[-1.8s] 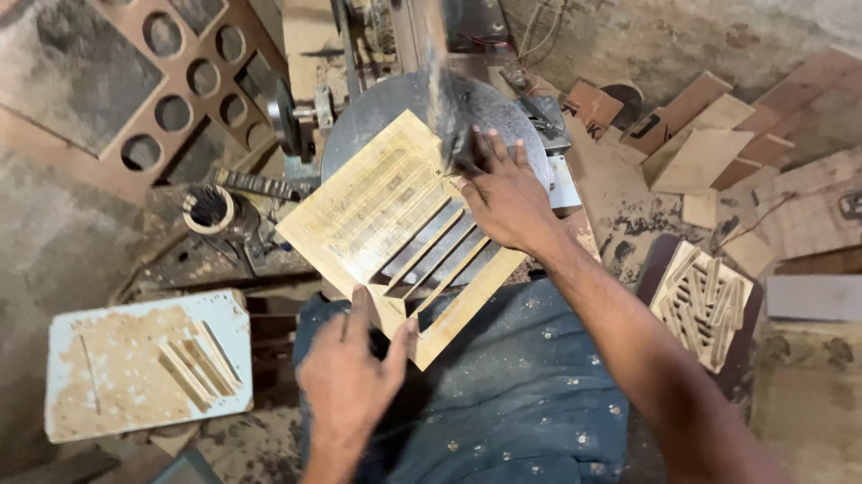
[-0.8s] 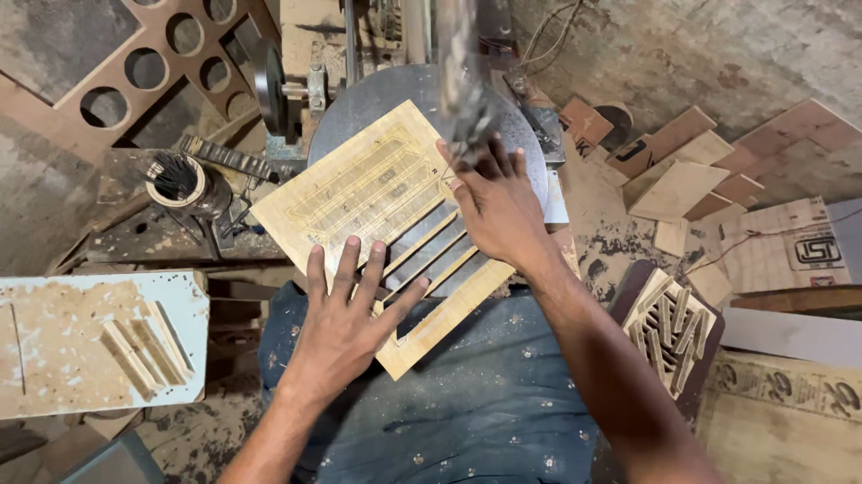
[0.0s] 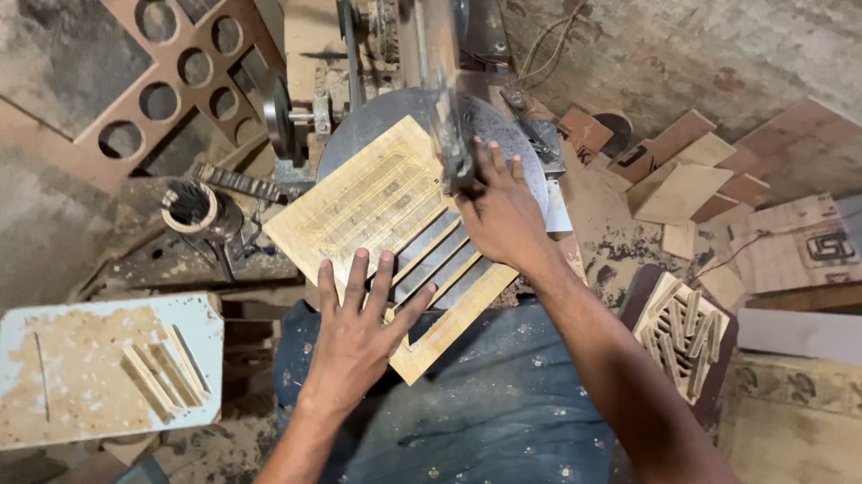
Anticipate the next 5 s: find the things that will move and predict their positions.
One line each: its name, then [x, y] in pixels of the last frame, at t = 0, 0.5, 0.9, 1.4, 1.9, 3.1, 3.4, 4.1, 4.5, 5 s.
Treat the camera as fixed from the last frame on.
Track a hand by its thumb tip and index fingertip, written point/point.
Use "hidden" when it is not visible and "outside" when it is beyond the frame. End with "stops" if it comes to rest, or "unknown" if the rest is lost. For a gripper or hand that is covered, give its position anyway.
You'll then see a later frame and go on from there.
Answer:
yellow slotted wooden panel: [408, 245] [408, 243] [410, 241] [410, 241] [412, 238] [431, 246] [439, 245] [447, 245] stops
left hand: [380, 321]/[430, 287] [387, 316]/[429, 282] [389, 313]/[432, 279] [393, 307]/[430, 277] [361, 320]/[320, 196] [414, 339]/[335, 250] [433, 344]/[358, 267] [431, 340]/[390, 267] [408, 332]/[393, 266] [404, 324]/[393, 262]
right hand: [460, 196]/[447, 161] [460, 195]/[460, 186] [457, 190]/[448, 155] [461, 204]/[465, 186] [461, 206]/[466, 197] [464, 200]/[457, 184] [461, 195]/[453, 176] [462, 197]/[468, 186] stops

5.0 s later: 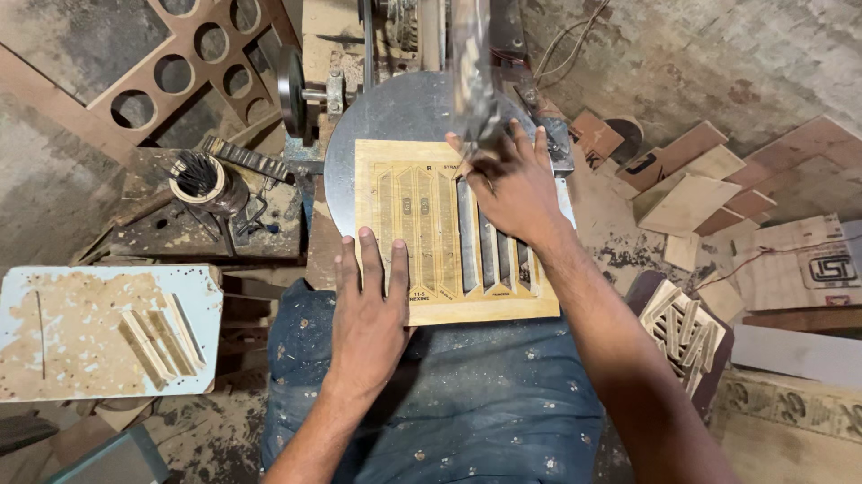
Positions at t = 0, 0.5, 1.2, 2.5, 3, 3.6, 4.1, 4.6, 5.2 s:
yellow slotted wooden panel: [451, 227] [453, 222] [453, 217] [448, 219] [447, 225] [449, 214] [453, 208] [453, 203] [452, 198]
left hand: [402, 306]/[395, 243] [384, 292]/[393, 235] [434, 325]/[393, 229] [441, 320]/[396, 233] [436, 330]/[396, 241] [439, 315]/[395, 229] [440, 308]/[394, 228] [441, 301]/[395, 222] [439, 295]/[395, 219]
right hand: [472, 179]/[474, 174] [473, 176]/[470, 160] [476, 170]/[465, 148] [464, 173]/[464, 154] [458, 174]/[453, 156] [466, 167]/[470, 161] [469, 165]/[468, 160] [470, 168]/[477, 156] [471, 161]/[475, 148]

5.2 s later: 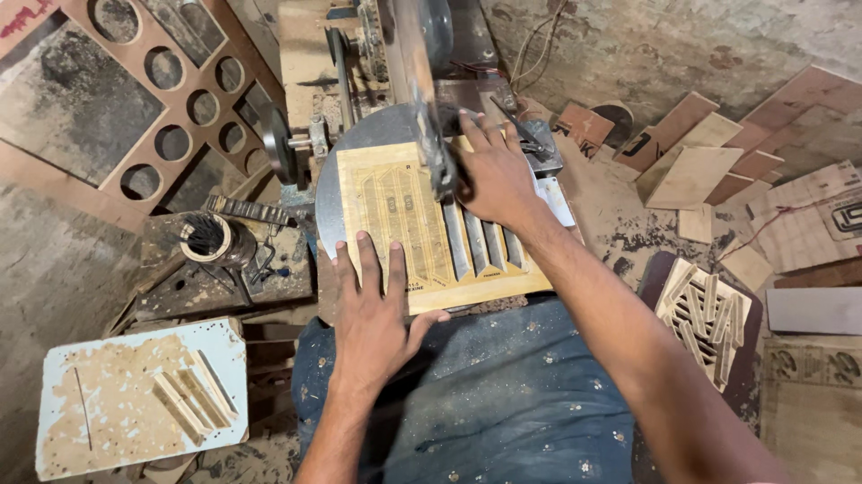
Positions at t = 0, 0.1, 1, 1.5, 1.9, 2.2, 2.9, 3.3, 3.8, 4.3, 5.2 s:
yellow slotted wooden panel: [443, 218] [442, 217] [441, 208] [441, 204] [440, 199] [438, 195] [436, 186] [437, 182] [437, 176] [437, 171] [433, 163]
left hand: [445, 314]/[391, 248] [445, 310]/[392, 243] [441, 300]/[390, 235] [441, 295]/[392, 229] [442, 289]/[392, 223] [442, 286]/[394, 220] [443, 274]/[393, 209] [440, 270]/[397, 205] [443, 262]/[423, 205] [442, 256]/[421, 200] [437, 246]/[420, 192]
right hand: [456, 178]/[459, 165] [456, 180]/[451, 153] [464, 181]/[456, 145] [470, 181]/[459, 139] [467, 172]/[445, 122] [465, 170]/[444, 127] [454, 159]/[445, 115] [465, 153]/[452, 113] [462, 150]/[460, 84] [458, 133]/[462, 85] [451, 127]/[464, 72]

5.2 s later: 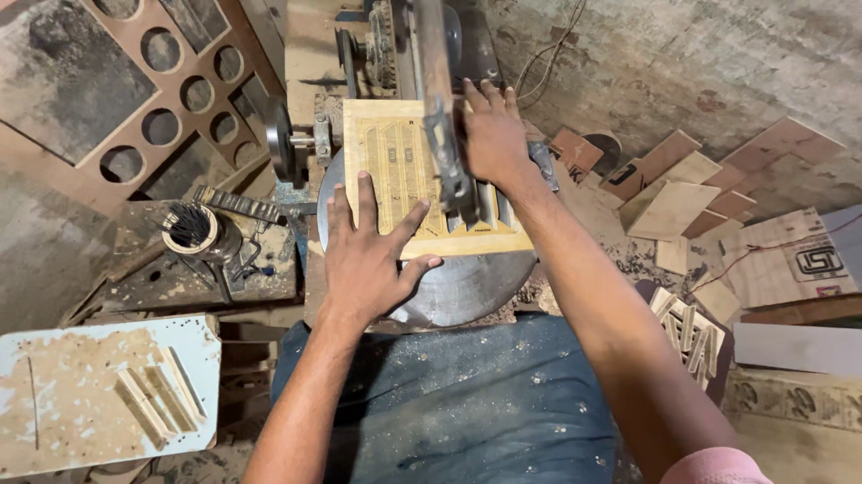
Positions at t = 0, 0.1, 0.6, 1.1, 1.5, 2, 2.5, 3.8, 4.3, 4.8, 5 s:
yellow slotted wooden panel: [438, 173] [437, 173] [436, 168] [434, 164] [427, 160] [418, 158] [398, 168] [387, 185] [385, 192] [382, 242] [386, 260]
left hand: [438, 257]/[425, 201] [438, 255]/[425, 200] [441, 250]/[426, 195] [440, 245]/[425, 189] [437, 247]/[420, 193] [438, 245]/[411, 195] [444, 243]/[410, 198] [353, 223]/[310, 167] [352, 238]/[307, 182] [385, 348]/[323, 289] [420, 404]/[381, 327]
right hand: [457, 140]/[474, 87] [468, 136]/[467, 98] [470, 128]/[460, 95] [473, 118]/[460, 74] [469, 134]/[481, 89] [463, 206]/[477, 160] [462, 196]/[468, 154] [433, 263]/[460, 210] [440, 261]/[460, 206] [454, 238]/[448, 196] [461, 235]/[444, 197]

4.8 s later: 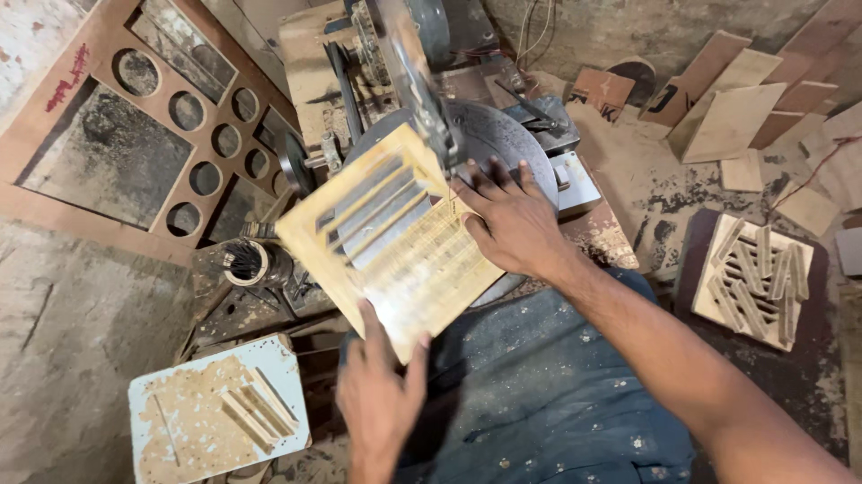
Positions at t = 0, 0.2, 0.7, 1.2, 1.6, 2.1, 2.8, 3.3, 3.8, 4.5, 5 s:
yellow slotted wooden panel: [403, 239] [413, 254] [409, 253] [411, 250] [410, 252] [410, 247] [408, 244] [408, 243] [411, 241] [416, 247] [418, 252]
left hand: [425, 337]/[358, 295] [472, 383]/[419, 319] [412, 324]/[437, 282] [404, 322]/[438, 275] [413, 323]/[437, 276] [410, 318]/[437, 271] [421, 312]/[437, 268] [417, 308]/[437, 260] [420, 177]/[424, 137] [423, 187]/[425, 152] [419, 189]/[421, 158]
right hand: [472, 219]/[458, 179] [479, 214]/[455, 181] [473, 210]/[452, 179] [468, 201]/[458, 182] [469, 205]/[466, 192] [469, 200]/[464, 188] [465, 196]/[465, 183] [463, 192]/[451, 164] [462, 194]/[454, 174] [480, 216]/[477, 183] [480, 216]/[475, 185]

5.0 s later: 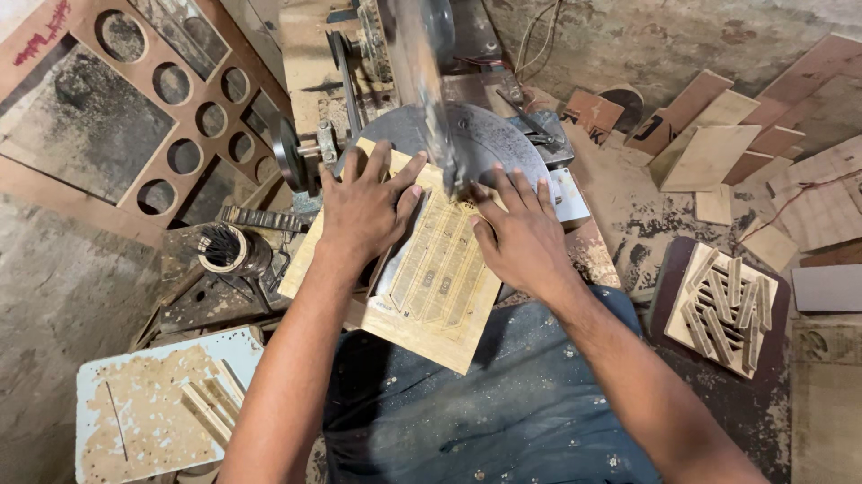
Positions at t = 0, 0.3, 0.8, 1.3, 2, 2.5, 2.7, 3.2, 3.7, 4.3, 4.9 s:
yellow slotted wooden panel: [409, 253] [420, 251] [444, 260] [465, 258] [464, 254] [461, 259] [459, 260] [456, 257] [455, 256] [445, 255] [440, 251]
left hand: [416, 189]/[421, 158] [420, 189]/[421, 152] [400, 231]/[394, 185] [429, 283]/[391, 227] [427, 280]/[394, 238] [418, 278]/[391, 233] [414, 275]/[389, 230] [407, 267]/[388, 219] [400, 274]/[385, 223] [391, 258]/[386, 208] [398, 242]/[384, 195]
right hand: [475, 222]/[473, 191] [483, 215]/[476, 184] [475, 204]/[465, 180] [468, 198]/[435, 173] [465, 196]/[431, 171] [466, 195]/[433, 168] [469, 196]/[441, 167] [469, 199]/[458, 182] [465, 207]/[460, 188] [473, 206]/[462, 192] [466, 202]/[458, 179]

